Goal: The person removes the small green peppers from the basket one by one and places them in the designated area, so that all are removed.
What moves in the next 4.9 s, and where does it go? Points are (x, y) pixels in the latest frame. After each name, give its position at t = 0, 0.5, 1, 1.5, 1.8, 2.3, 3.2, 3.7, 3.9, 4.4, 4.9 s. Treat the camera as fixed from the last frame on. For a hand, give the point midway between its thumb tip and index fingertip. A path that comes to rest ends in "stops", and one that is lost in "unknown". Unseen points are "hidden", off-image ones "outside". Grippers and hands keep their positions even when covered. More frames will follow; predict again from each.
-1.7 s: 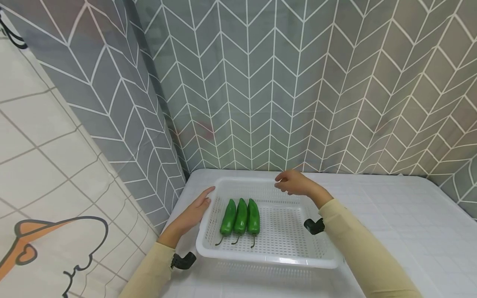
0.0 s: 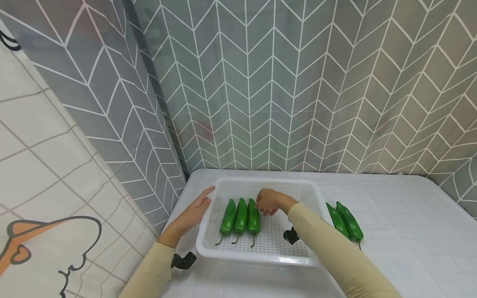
green pepper: (253, 218) (254, 218) (255, 218) (256, 216) (259, 214) (264, 211) (276, 205) (281, 203) (283, 202) (289, 199) (294, 198)
right hand: (254, 209) (253, 214) (252, 213) (254, 211) (256, 208) (262, 204) (273, 196) (278, 195) (281, 194) (286, 191) (292, 190)

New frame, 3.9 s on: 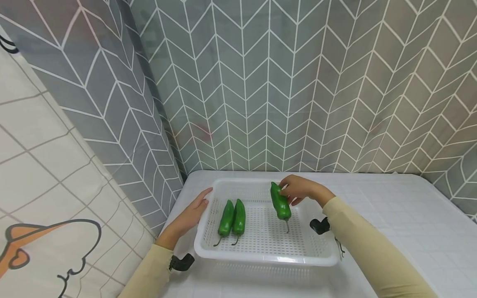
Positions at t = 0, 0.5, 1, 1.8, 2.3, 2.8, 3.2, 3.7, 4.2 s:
green pepper: (280, 202) (286, 199) (291, 198) (301, 196) (306, 195) (314, 195) (320, 195) (329, 197) (340, 202)
right hand: (278, 194) (283, 191) (289, 190) (300, 188) (305, 187) (314, 187) (320, 186) (329, 189) (341, 193)

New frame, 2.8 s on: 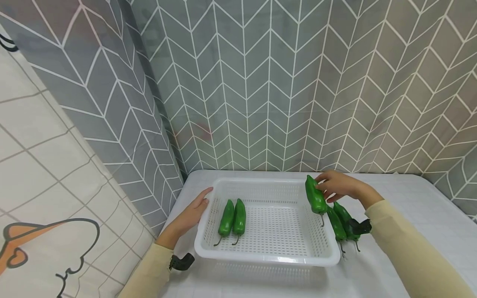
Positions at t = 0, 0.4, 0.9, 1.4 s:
green pepper: (315, 195) (321, 195) (330, 197) (340, 202)
right hand: (315, 187) (321, 187) (330, 189) (342, 193)

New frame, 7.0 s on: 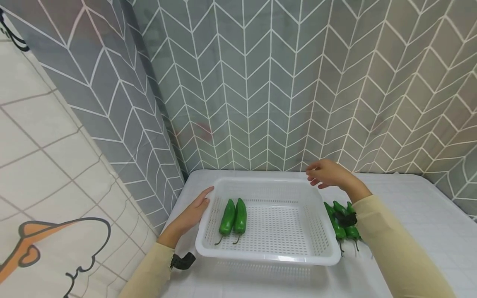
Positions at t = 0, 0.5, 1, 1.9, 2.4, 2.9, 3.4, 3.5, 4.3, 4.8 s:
right hand: (307, 173) (294, 178) (284, 182) (266, 190) (260, 196) (253, 200) (246, 206) (244, 207) (241, 211) (241, 211)

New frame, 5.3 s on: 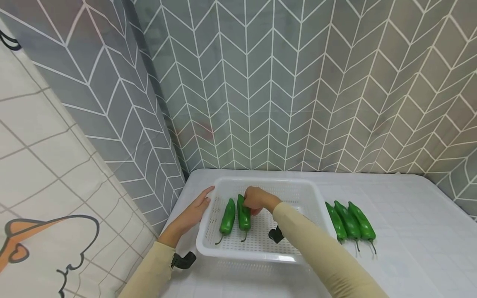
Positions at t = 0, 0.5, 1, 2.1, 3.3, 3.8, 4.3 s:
green pepper: (244, 213) (249, 208) (254, 205) (272, 199) (289, 194) (297, 192) (306, 193)
right hand: (244, 208) (247, 203) (252, 198) (270, 190) (288, 185) (295, 183) (304, 183)

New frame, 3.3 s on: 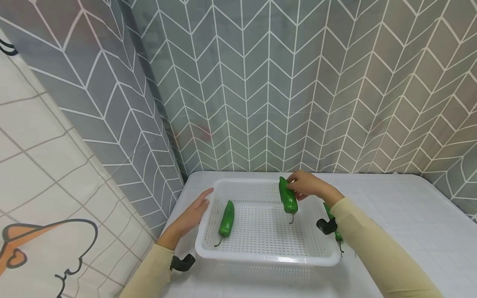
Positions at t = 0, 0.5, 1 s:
green pepper: (288, 195) (295, 193) (304, 193)
right hand: (286, 186) (293, 183) (302, 184)

